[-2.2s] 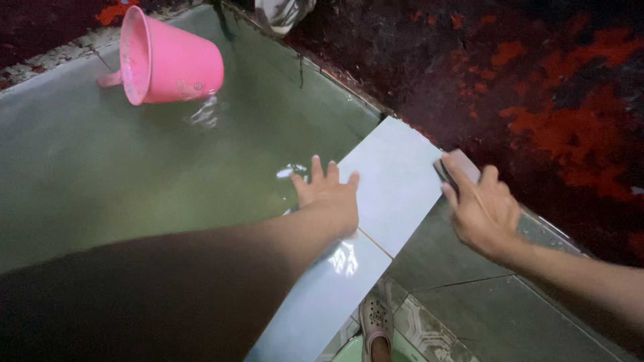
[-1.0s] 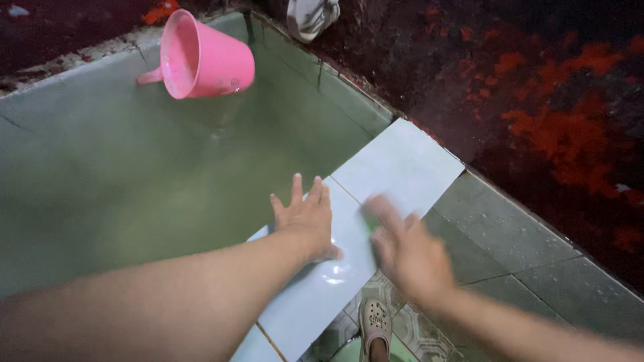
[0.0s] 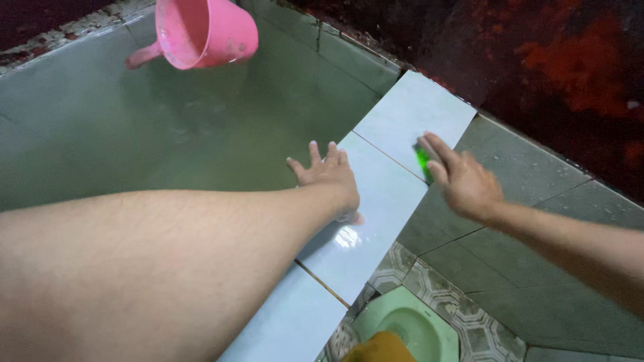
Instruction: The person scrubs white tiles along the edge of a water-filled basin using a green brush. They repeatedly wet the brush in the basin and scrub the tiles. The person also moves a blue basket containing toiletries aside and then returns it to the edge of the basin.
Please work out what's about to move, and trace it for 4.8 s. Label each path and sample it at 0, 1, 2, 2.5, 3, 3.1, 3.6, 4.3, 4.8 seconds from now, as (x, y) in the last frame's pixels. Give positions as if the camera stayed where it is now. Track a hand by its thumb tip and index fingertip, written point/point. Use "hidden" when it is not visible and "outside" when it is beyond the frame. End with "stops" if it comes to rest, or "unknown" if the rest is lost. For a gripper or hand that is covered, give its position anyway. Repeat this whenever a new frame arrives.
scrub brush with green bristles: (429, 157) (463, 120) (442, 141) (408, 168) (407, 169) (387, 196) (355, 244) (305, 271) (276, 300)
left hand: (360, 226)/(337, 149) (357, 230)/(339, 151) (350, 239)/(333, 169) (316, 267)/(303, 189) (300, 286)/(279, 202) (296, 286)/(274, 203) (288, 290)/(266, 204) (284, 299)/(267, 214) (260, 328)/(241, 243)
right hand: (436, 167)/(432, 140) (460, 128)/(470, 101) (438, 148)/(444, 120) (403, 180)/(407, 146) (405, 183)/(402, 149) (386, 221)/(384, 181) (357, 270)/(348, 228) (312, 299)/(295, 253) (286, 322)/(272, 280)

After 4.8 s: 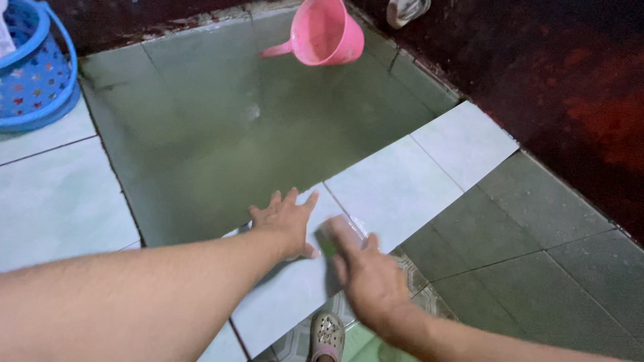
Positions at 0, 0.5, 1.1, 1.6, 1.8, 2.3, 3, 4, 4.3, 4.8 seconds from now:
scrub brush with green bristles: (337, 236) (347, 234) (346, 245) (369, 243) (331, 195) (334, 198) (402, 201) (403, 219) (433, 203) (436, 199)
left hand: (315, 259)/(315, 192) (296, 276)/(295, 205) (289, 281)/(288, 206) (289, 281)/(289, 203) (290, 282)/(289, 204) (293, 282)/(290, 204) (273, 282)/(276, 220) (278, 259)/(276, 222) (332, 261)/(330, 191) (328, 267)/(338, 191)
right hand: (340, 255)/(337, 220) (346, 257)/(343, 220) (345, 269)/(330, 234) (368, 264)/(361, 225) (330, 211)/(325, 177) (334, 217)/(328, 178) (397, 213)/(402, 182) (396, 235)/(406, 205) (427, 216)/(432, 189) (436, 215)/(436, 189)

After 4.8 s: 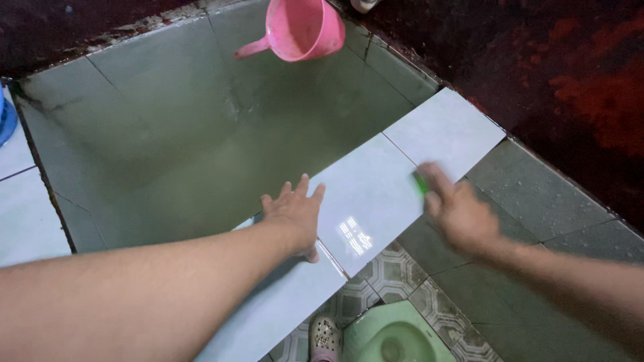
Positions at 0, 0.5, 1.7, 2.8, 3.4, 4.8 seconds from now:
scrub brush with green bristles: (427, 181) (388, 164) (385, 125) (318, 170) (348, 196) (442, 188)
left hand: (314, 265)/(321, 183) (313, 263)/(319, 182) (305, 266)/(313, 184) (310, 263)/(281, 187) (319, 241)/(291, 192) (373, 100)/(392, 110)
right hand: (427, 198)/(425, 170) (389, 181)/(382, 155) (380, 136)/(376, 114) (327, 192)/(316, 163) (356, 214)/(349, 182) (437, 201)/(450, 165)

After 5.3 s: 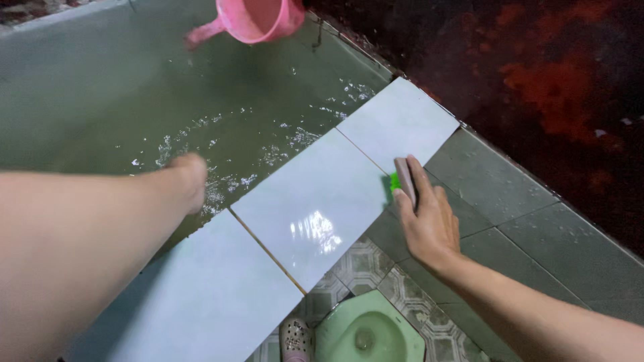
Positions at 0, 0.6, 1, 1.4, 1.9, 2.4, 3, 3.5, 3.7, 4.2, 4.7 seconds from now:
scrub brush with green bristles: (404, 179) (379, 152) (379, 149) (377, 149) (377, 153) (350, 158) (389, 136) (420, 125) (443, 105) (441, 113) (421, 135)
left hand: (193, 155)/(200, 160) (227, 128)/(240, 141) (273, 118)/(297, 137) (187, 139)/(195, 153) (279, 116)/(306, 136) (161, 180)/(176, 187) (306, 240)/(272, 158) (298, 251)/(266, 161) (297, 250)/(266, 159) (293, 254)/(262, 161) (292, 254)/(262, 160)
right hand: (399, 193)/(414, 156) (375, 176)/(382, 130) (375, 178)/(383, 127) (372, 178)/(381, 127) (373, 181)/(384, 130) (353, 178)/(360, 132) (385, 148)/(393, 122) (427, 131)/(432, 108) (438, 116)/(448, 91) (435, 122)/(445, 95) (422, 148)/(423, 121)

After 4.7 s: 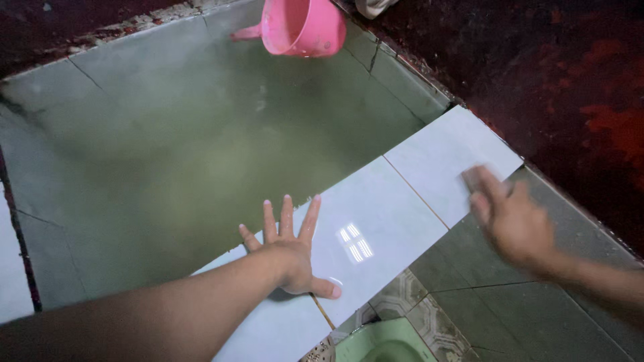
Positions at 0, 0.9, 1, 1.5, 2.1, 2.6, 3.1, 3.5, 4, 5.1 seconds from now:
scrub brush with green bristles: (476, 182) (396, 153) (345, 197) (327, 277) (202, 340) (183, 321) (271, 254) (267, 231) (260, 219) (123, 348)
left hand: (339, 299)/(312, 196) (341, 304)/(305, 200) (335, 312)/(292, 207) outside/(209, 302) outside outside outside outside/(104, 318) outside/(120, 330) outside/(150, 285)
right hand: (477, 196)/(479, 168) (388, 165)/(398, 134) (342, 225)/(344, 194) (324, 302)/(327, 258) outside/(196, 327) (183, 350)/(174, 310) (261, 270)/(268, 236) (261, 251)/(267, 214) (250, 235)/(263, 191) outside/(147, 320)

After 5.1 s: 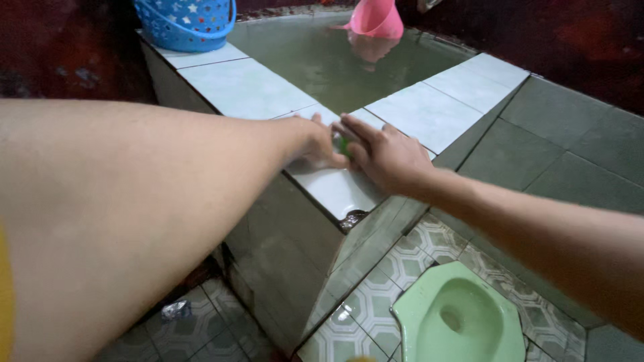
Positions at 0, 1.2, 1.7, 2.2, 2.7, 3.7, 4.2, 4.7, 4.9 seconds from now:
scrub brush with green bristles: (345, 139) (438, 134) (413, 156) (367, 191) (338, 185) (378, 177) (408, 153) (429, 134) (468, 107)
left hand: (359, 170)/(340, 123) (374, 171)/(339, 116) (369, 175)/(337, 118) (354, 175)/(340, 121) (329, 183)/(340, 130) (347, 181)/(336, 138) (382, 190)/(359, 121) (417, 178)/(393, 110) (426, 168)/(392, 112)
right hand: (361, 146)/(358, 118) (430, 143)/(447, 116) (412, 160)/(420, 126) (380, 198)/(379, 162) (341, 202)/(344, 174) (377, 177)/(386, 147) (409, 161)/(416, 135) (432, 140)/(435, 115) (463, 101)/(474, 82)

